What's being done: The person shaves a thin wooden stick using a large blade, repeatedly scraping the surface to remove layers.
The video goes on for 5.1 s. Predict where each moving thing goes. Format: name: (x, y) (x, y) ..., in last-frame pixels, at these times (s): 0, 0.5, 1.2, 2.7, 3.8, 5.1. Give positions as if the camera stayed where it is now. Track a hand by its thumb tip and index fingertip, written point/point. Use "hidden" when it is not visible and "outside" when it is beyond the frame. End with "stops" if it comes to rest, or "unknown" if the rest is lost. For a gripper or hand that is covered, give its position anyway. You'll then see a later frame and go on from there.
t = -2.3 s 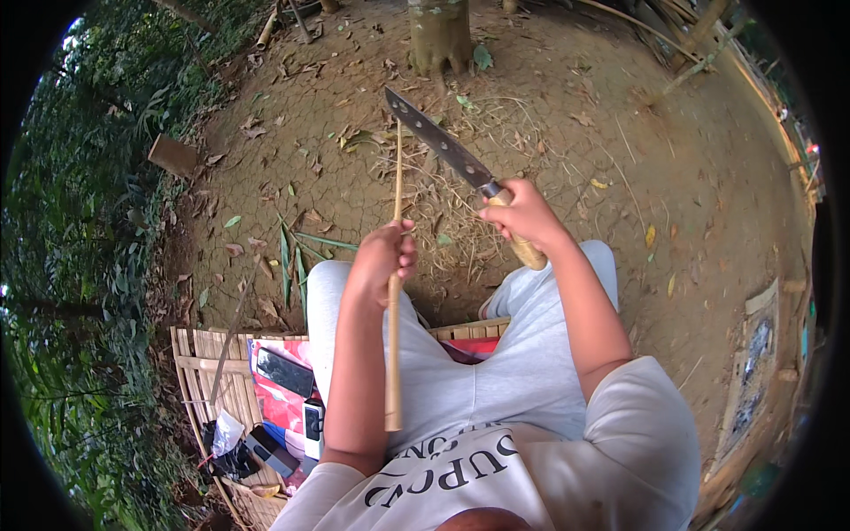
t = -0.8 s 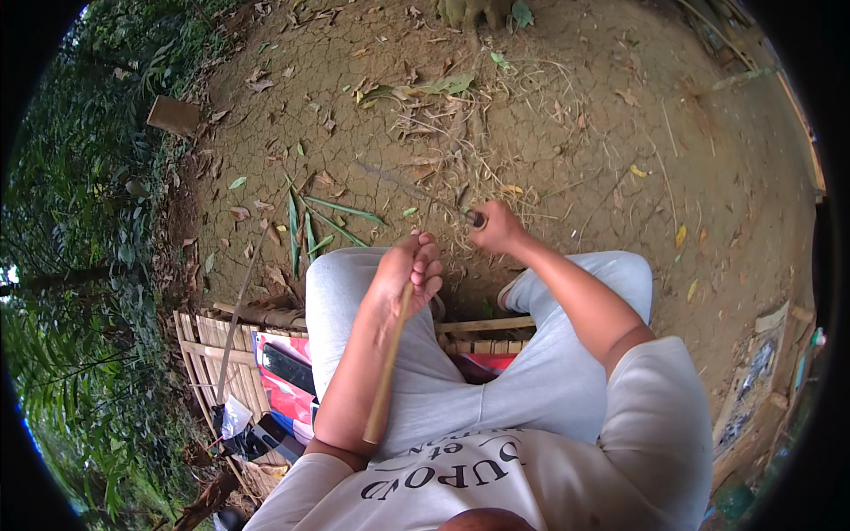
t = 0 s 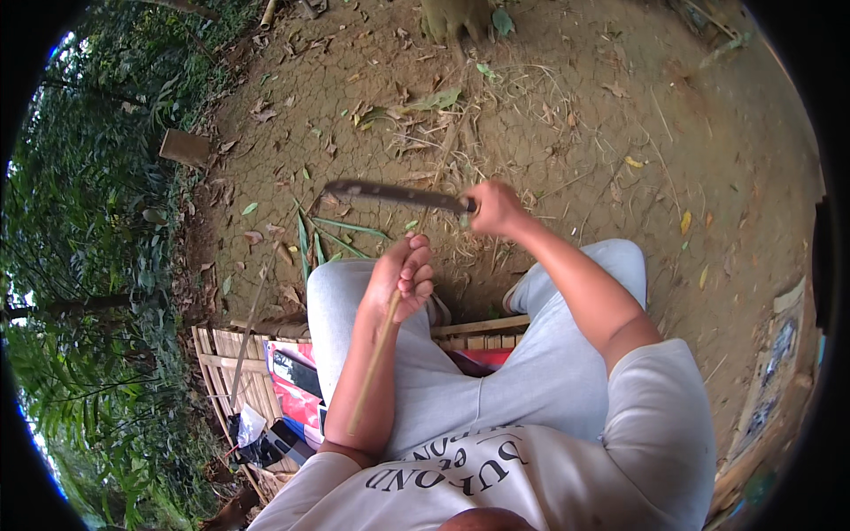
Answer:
thin wooden stick: (396, 299) (368, 308) (383, 307) (328, 395) (438, 231) (432, 247)
large knife with wooden handle: (422, 199) (450, 174) (468, 163) (485, 162) (501, 170) (500, 165)
left hand: (411, 237)/(414, 248) (381, 250)/(384, 266) (397, 261)/(402, 280) (335, 363)/(335, 381) (445, 230)/(449, 241) (424, 248)/(426, 268)
right hand: (480, 210)/(479, 208) (494, 197)/(495, 197) (506, 195)/(507, 196) (526, 182)/(527, 180) (523, 207)/(538, 206) (510, 182)/(511, 181)

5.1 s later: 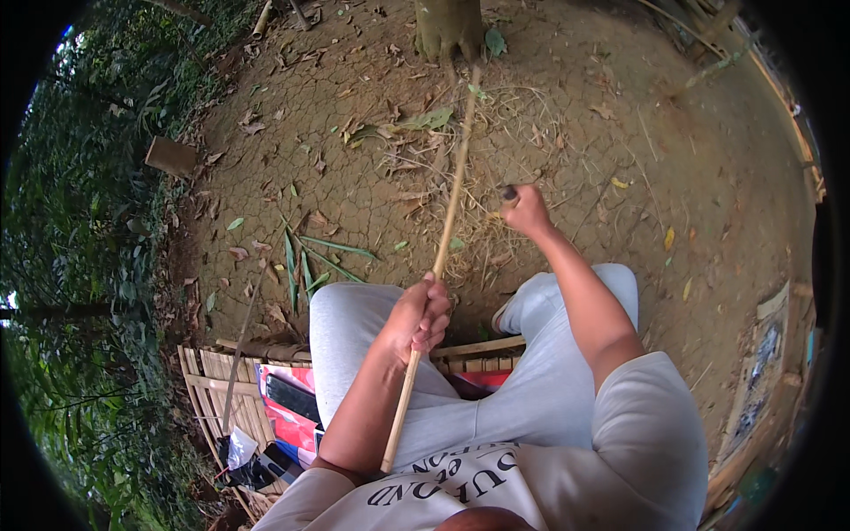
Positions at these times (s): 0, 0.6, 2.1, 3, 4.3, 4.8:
thin wooden stick: (437, 272) (453, 266) (476, 285) (449, 299) (418, 280) (402, 259)
large knife with wooden handle: (499, 190) (482, 195) (517, 234) (513, 234) (500, 214) (481, 231)
left hand: (428, 273)/(431, 294) (451, 266)/(453, 287) (462, 297)/(478, 300) (410, 307)/(434, 286) (316, 278)/(346, 250) (281, 261)/(298, 241)
right hand: (508, 206)/(510, 205) (498, 237)/(503, 230) (498, 239)/(507, 247) (494, 242)/(501, 248) (506, 222)/(507, 236) (478, 239)/(490, 258)

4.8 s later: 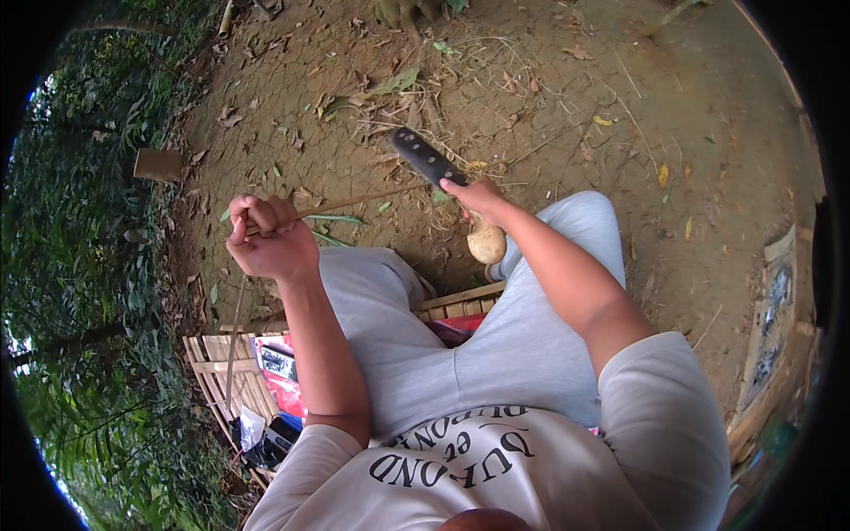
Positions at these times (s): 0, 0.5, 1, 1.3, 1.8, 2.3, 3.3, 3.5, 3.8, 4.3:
thin wooden stick: (348, 203) (347, 195) (349, 193) (349, 190) (342, 195) (344, 199) (342, 214) (342, 222) (344, 231) (347, 236)
large knife with wooden handle: (449, 177) (463, 178) (459, 181) (463, 178) (445, 182) (423, 187) (405, 188) (439, 193) (416, 197) (397, 215)
left hand: (236, 222)/(248, 201) (228, 209)/(249, 201) (211, 225)/(248, 224) (207, 225)/(245, 225) (207, 230)/(243, 229) (209, 239)/(246, 231) (231, 236)/(272, 229) (235, 240)/(277, 233) (251, 238)/(295, 234) (254, 243)/(295, 238)
right hand: (446, 184)/(464, 203) (458, 181)/(469, 204) (452, 185)/(467, 206) (454, 182)/(467, 201) (441, 185)/(455, 204) (423, 192)/(439, 213) (406, 196)/(421, 221) (430, 194)/(440, 217) (423, 207)/(434, 231) (401, 224)/(415, 247)

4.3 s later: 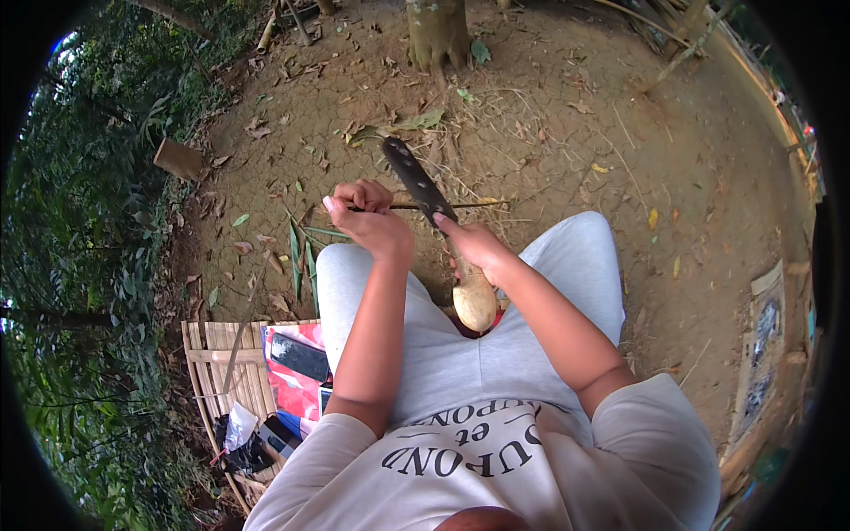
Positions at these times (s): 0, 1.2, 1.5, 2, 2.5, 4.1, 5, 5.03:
thin wooden stick: (412, 206) (392, 206) (377, 208) (368, 201) (358, 201) (349, 202) stops
large knife with wooden handle: (438, 212) (465, 220) (462, 220) (469, 221) (463, 221) (442, 221) stops
left hand: (328, 195)/(362, 202) (291, 201)/(326, 206) (272, 206)/(299, 211) (272, 197)/(300, 207) (250, 203)/(278, 217) (244, 209)/(279, 220) (246, 211)/(285, 223) (249, 209)/(287, 223)
right hand: (442, 218)/(449, 245) (457, 229)/(469, 242) (457, 242)/(467, 243) (469, 248)/(472, 247) (461, 247)/(464, 244) (441, 246)/(446, 246) stops

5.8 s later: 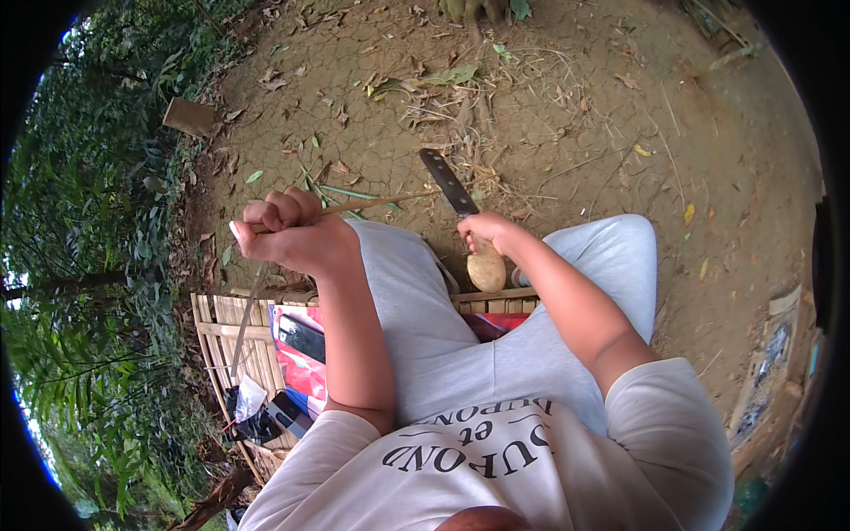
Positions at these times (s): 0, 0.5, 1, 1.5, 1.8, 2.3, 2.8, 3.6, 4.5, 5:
thin wooden stick: (353, 206) (354, 205) (359, 201) (388, 179) (412, 170) (389, 171) (385, 171) (388, 174) (397, 179) (396, 182)
large knife with wooden handle: (462, 203) (481, 201) (477, 198) (510, 168) (524, 186) (476, 185) (460, 184) (475, 188) (469, 187) (485, 190)
left hand: (227, 225)/(275, 230) (228, 227)/(277, 234) (236, 226)/(280, 234) (253, 211)/(287, 220) (317, 166)/(344, 174) (291, 168)/(313, 176) (290, 169)/(314, 178) (284, 173)/(316, 179) (278, 187)/(322, 178) (265, 198)/(313, 182)
right hand: (460, 235)/(463, 232) (474, 226)/(476, 222) (472, 225)/(476, 222) (502, 197)/(505, 195) (515, 209)/(516, 206) (478, 215)/(482, 213) (460, 216)/(466, 213) (469, 213)/(473, 214) (461, 215)/(466, 215) (479, 217)/(484, 217)

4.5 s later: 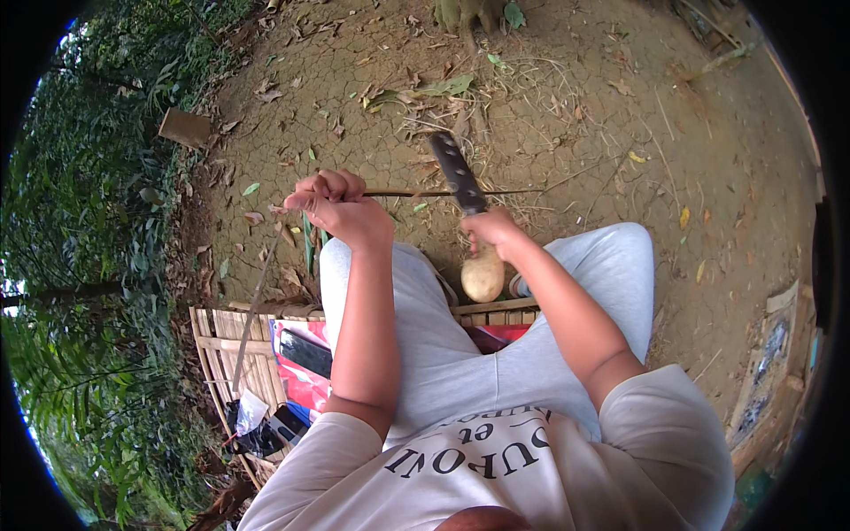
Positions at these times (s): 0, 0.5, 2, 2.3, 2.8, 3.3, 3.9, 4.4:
thin wooden stick: (401, 194) (401, 198) (373, 220) (364, 223) (361, 224) (363, 223) (359, 229) (355, 231)
large knife with wooden handle: (470, 199) (486, 201) (491, 211) (467, 215) (474, 216) (481, 215) (448, 217) (443, 217)
left hand: (282, 202)/(326, 193) (269, 213)/(317, 197) (251, 238)/(295, 223) (241, 245)/(286, 229) (238, 247)/(281, 231) (238, 251)/(285, 237) (231, 264)/(279, 243) (232, 269)/(285, 244)
right hand: (463, 227)/(467, 227) (480, 229)/(485, 229) (485, 236)/(489, 234) (467, 242)/(470, 240) (470, 240)/(474, 240) (475, 241)/(477, 240) (445, 248)/(450, 248) (442, 250)/(448, 250)

